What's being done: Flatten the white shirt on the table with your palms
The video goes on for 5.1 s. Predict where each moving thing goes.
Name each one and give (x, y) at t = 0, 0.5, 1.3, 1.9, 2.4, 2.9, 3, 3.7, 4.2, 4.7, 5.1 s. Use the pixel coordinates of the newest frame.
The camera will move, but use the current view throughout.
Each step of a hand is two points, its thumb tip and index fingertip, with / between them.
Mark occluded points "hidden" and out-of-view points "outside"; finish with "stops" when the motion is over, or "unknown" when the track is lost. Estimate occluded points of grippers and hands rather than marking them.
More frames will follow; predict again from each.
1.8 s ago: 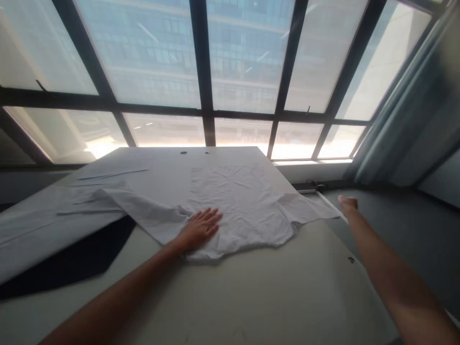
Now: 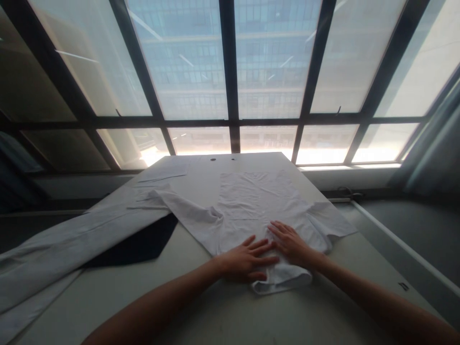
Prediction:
left hand: (266, 281)/(280, 260) (267, 259)/(276, 258) (265, 227)/(267, 215) (265, 228)/(267, 215) (266, 227)/(266, 215) (241, 221)/(234, 210) (238, 220)/(229, 210) (257, 233)/(258, 219) unknown
right hand: (273, 238)/(267, 225) (285, 241)/(276, 227) (278, 214)/(280, 204) (282, 209)/(282, 200) (266, 217)/(262, 209) (267, 217)/(264, 207) (267, 217)/(264, 207) (280, 210)/(281, 202) (275, 220)/(273, 210) (301, 228)/(300, 216) (274, 220)/(272, 210)

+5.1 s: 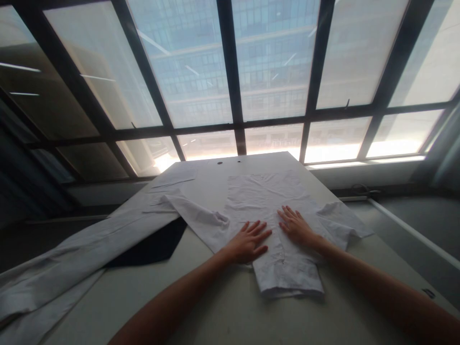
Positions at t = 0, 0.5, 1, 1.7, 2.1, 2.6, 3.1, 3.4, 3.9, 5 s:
left hand: (268, 250)/(273, 232) (267, 253)/(271, 235) (275, 220)/(269, 207) (242, 205)/(236, 198) (259, 213)/(254, 203) (266, 222)/(266, 210) stops
right hand: (282, 222)/(279, 211) (281, 230)/(278, 217) (281, 229)/(278, 217) (282, 229)/(279, 217) (282, 229)/(278, 217) (282, 230)/(278, 217) (295, 205)/(296, 197) (285, 198)/(287, 192) (284, 196)/(285, 190) (274, 200)/(275, 193)

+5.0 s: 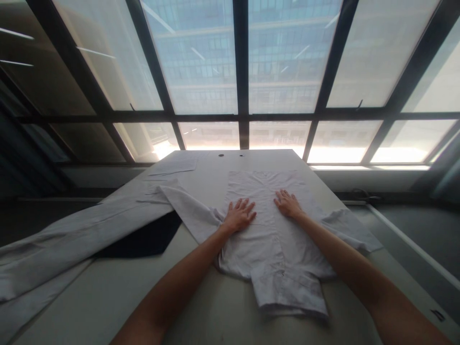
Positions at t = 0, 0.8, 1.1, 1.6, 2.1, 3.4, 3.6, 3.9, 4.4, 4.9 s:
white button-up shirt: (273, 218) (270, 226) (270, 227) (270, 226) (270, 229) (272, 229) (272, 228) (272, 230) (272, 234) (270, 237)
left hand: (256, 213)/(254, 203) (269, 212)/(267, 201) (244, 197)/(240, 189) (268, 209)/(267, 200) unknown
right hand: (275, 199)/(277, 192) (274, 207)/(275, 198) (274, 207)/(275, 197) (274, 207)/(275, 197) (274, 211)/(275, 201) (283, 186)/(285, 182) (270, 194)/(270, 188) (271, 195)/(270, 188) (271, 195)/(270, 188) (268, 187)/(266, 182)

